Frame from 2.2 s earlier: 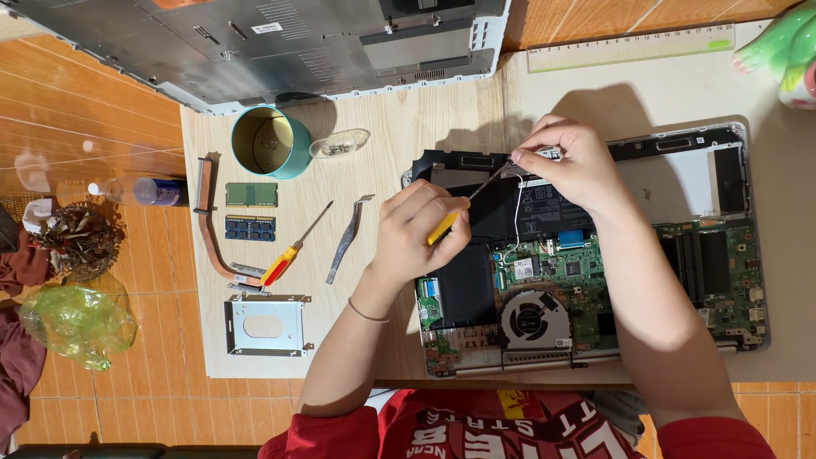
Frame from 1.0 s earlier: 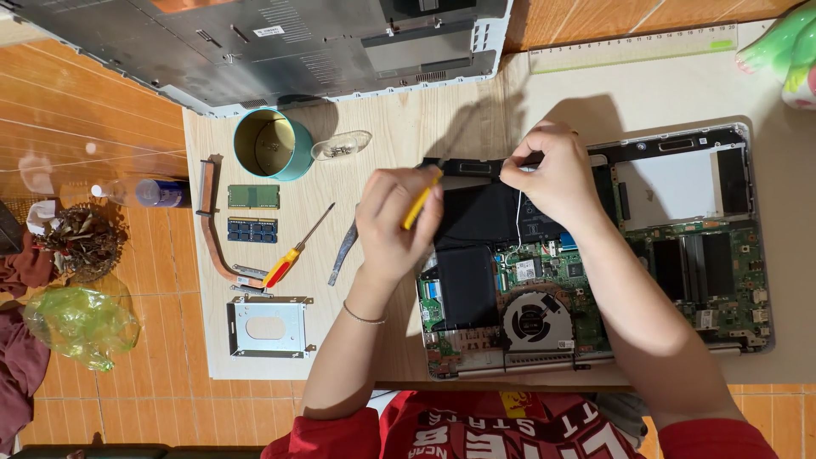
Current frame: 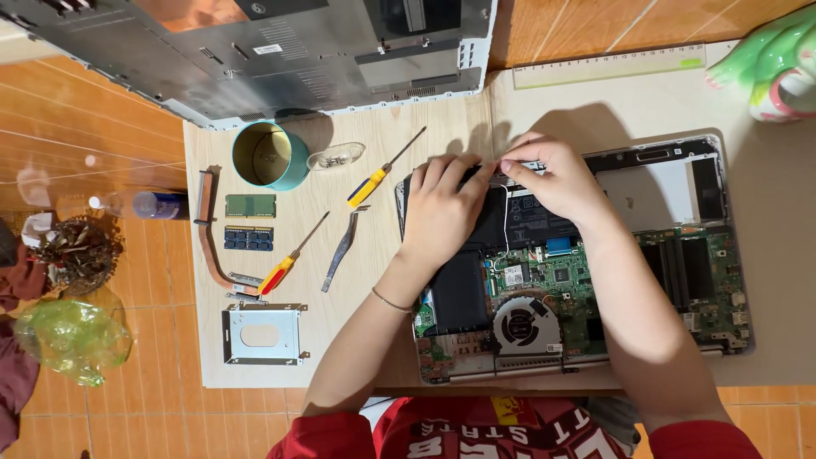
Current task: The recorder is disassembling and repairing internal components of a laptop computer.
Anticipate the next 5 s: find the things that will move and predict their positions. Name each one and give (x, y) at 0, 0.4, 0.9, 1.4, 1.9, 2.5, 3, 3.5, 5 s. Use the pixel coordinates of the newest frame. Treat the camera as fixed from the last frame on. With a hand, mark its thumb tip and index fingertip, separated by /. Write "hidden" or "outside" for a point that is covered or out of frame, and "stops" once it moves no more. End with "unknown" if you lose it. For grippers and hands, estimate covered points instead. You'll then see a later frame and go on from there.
black L-shaped laptop speaker: (467, 175) (466, 174) (484, 175) (484, 176) (471, 174) (484, 174) (460, 180) (437, 185) (448, 184)
left hand: (480, 190)/(489, 164) (481, 189)/(486, 167) (482, 187)/(481, 160) (481, 188)/(483, 163) (476, 190)/(491, 166) (481, 187)/(482, 150) (491, 184)/(484, 167) (366, 167)/(363, 160) (422, 196)/(423, 180)
right hand: (502, 167)/(499, 164) (498, 173)/(498, 168) (498, 174)/(509, 167) (505, 171)/(503, 165) (503, 175)/(502, 166) (497, 172)/(500, 168) (496, 173)/(499, 168) (490, 179)/(490, 172) (496, 185)/(490, 170)

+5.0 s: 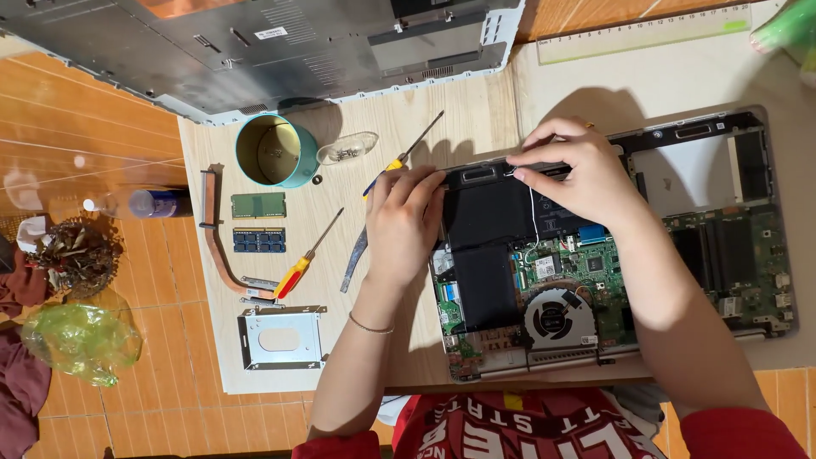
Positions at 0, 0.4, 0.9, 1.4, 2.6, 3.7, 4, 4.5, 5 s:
black L-shaped laptop speaker: (464, 176) (464, 175) (464, 172) (476, 173) (466, 168) (475, 170) (473, 171) (483, 170) (488, 169)
left hand: (439, 191)/(440, 174) (440, 193)/(437, 175) (440, 190)/(440, 175) (463, 194)/(466, 174) (461, 184)/(461, 169) (453, 193)/(471, 177) (452, 196)/(470, 189) (451, 198)/(472, 191) (483, 184)/(481, 160)
right hand: (517, 176)/(510, 159) (522, 169)/(524, 160) (521, 172)/(523, 166) (523, 168)/(522, 157) (525, 168)/(517, 163) (522, 173)/(521, 168) (522, 173)/(527, 168) (522, 173)/(526, 169) (517, 173)/(519, 170)

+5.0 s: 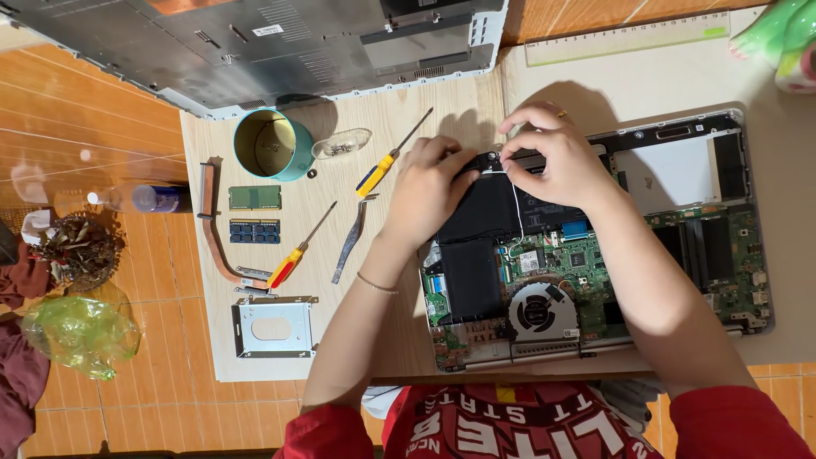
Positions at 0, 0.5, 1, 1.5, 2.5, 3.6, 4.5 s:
black L-shaped laptop speaker: (479, 162) (482, 161) (489, 163) (492, 164) (489, 169) (485, 174) (445, 179)
left hand: (473, 176)/(471, 152) (482, 174)/(479, 151) (480, 178)/(484, 154) (472, 185)/(486, 157) (466, 190)/(489, 162) (462, 179)/(485, 157) (419, 196)/(423, 175)

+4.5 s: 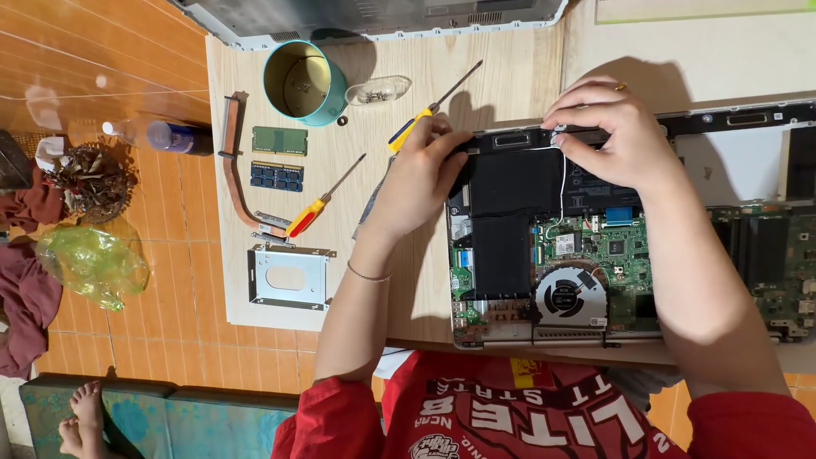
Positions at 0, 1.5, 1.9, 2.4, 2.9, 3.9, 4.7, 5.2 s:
left hand: (461, 158)/(468, 135) (463, 190)/(471, 137) (465, 192)/(471, 137) (466, 191)/(471, 137) (469, 185)/(471, 135) (473, 181)/(478, 133) (479, 179)/(484, 133) (481, 161)/(471, 128)
right hand: (559, 140)/(548, 128) (558, 134)/(547, 124) (561, 134)/(542, 129) (563, 142)/(543, 132) (554, 155)/(553, 137) (545, 148)/(558, 141) (543, 152)/(561, 127) (550, 148)/(539, 128)

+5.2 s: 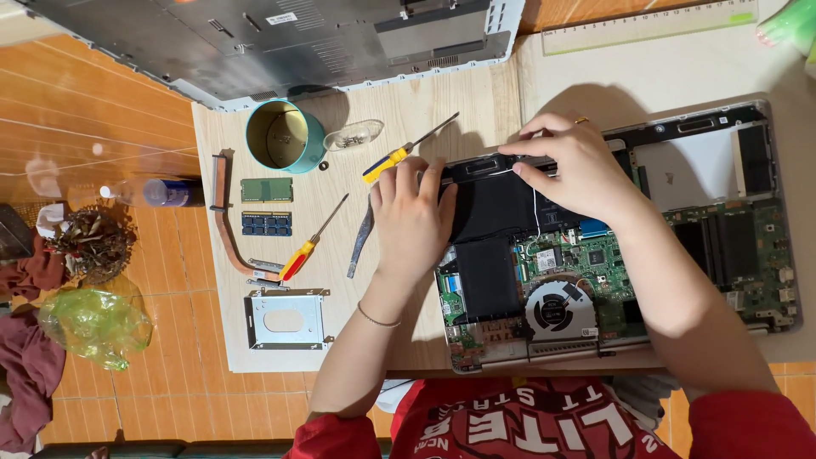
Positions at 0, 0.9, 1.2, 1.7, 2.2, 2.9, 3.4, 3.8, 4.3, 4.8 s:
black L-shaped laptop speaker: (464, 167) (460, 166) (456, 167) (454, 167) (453, 169) (457, 173) (460, 175) (459, 175) (465, 184) (553, 166)
left hand: (453, 188)/(439, 159) (431, 171)/(436, 159) (424, 167)/(437, 160) (420, 164)/(439, 162) (422, 167)/(445, 163) (443, 198)/(454, 160) (446, 187)/(452, 164) (440, 182)/(451, 162) (441, 190)/(461, 165) (580, 236)/(578, 170)
right hand: (516, 169)/(503, 152) (522, 169)/(525, 159) (513, 171)/(522, 164) (511, 168)/(515, 161) (510, 164)/(522, 158) (514, 159)/(514, 149) (516, 152)/(517, 145) (516, 157)/(516, 148) (509, 168)/(499, 153) (557, 124)/(546, 153)

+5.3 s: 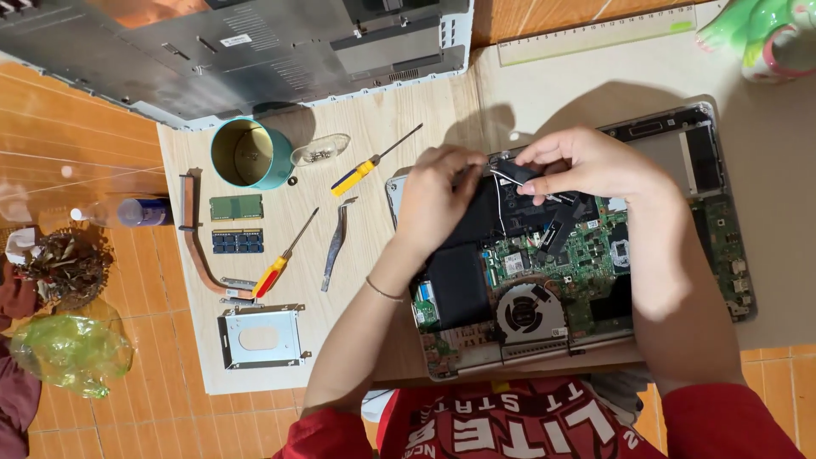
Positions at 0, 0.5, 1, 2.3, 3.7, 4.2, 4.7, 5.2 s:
black L-shaped laptop speaker: (541, 185) (539, 182) (543, 175) (543, 162) (541, 172) (553, 177) stops
left hand: (481, 171)/(482, 162) (494, 180)/(485, 165) (493, 175)/(480, 166) (499, 168)/(490, 162) (497, 171)/(490, 170) (492, 165)/(492, 160) (510, 183)/(506, 177) (499, 169)/(496, 165)
right hand: (528, 193)/(517, 167) (545, 196)/(510, 164) (541, 183)/(517, 168) (521, 172)/(518, 167) (515, 166)/(516, 169) (525, 157)/(521, 172) (529, 158)/(532, 179) (526, 158)/(528, 177)

